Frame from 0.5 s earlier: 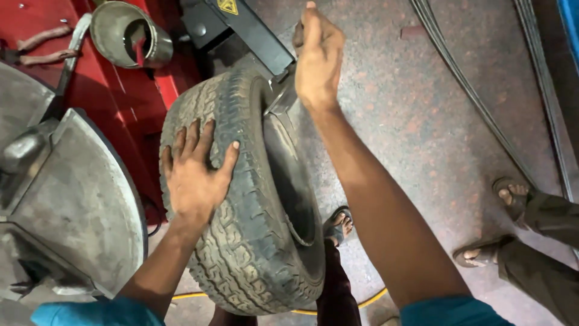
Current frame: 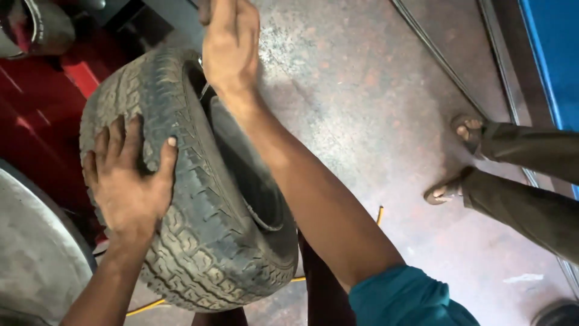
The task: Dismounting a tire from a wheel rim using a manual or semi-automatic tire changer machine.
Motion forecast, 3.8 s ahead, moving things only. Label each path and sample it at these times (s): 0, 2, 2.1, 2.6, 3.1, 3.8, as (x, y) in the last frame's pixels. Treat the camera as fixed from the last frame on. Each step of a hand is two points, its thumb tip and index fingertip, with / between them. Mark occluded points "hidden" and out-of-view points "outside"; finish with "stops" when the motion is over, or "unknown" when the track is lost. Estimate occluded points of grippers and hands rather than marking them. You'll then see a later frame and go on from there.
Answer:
worn tire on wheel rim: (190, 181) (226, 179) (230, 192) (241, 199) (232, 183) (231, 177)
bead breaker arm with blade and lever handle: (203, 77) (255, 47) (255, 47) (252, 50) (250, 52) (247, 55)
left hand: (176, 143)/(140, 116) (205, 261)/(218, 249) (186, 249)/(201, 244) (220, 147)/(168, 125) (219, 139)/(171, 117) (215, 139)/(171, 116)
right hand: (213, 13)/(207, 1) (299, 208)/(297, 200) (294, 203)/(297, 201) (340, 6)/(312, 18) outside outside/(268, 8)

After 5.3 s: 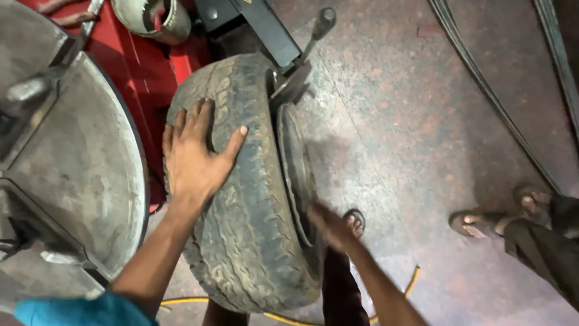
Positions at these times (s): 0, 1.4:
worn tire on wheel rim: (244, 186) (254, 171)
bead breaker arm with blade and lever handle: (295, 72) (296, 53)
left hand: (241, 133)/(204, 102) (198, 122)/(162, 119)
right hand: (313, 207)/(313, 197) outside

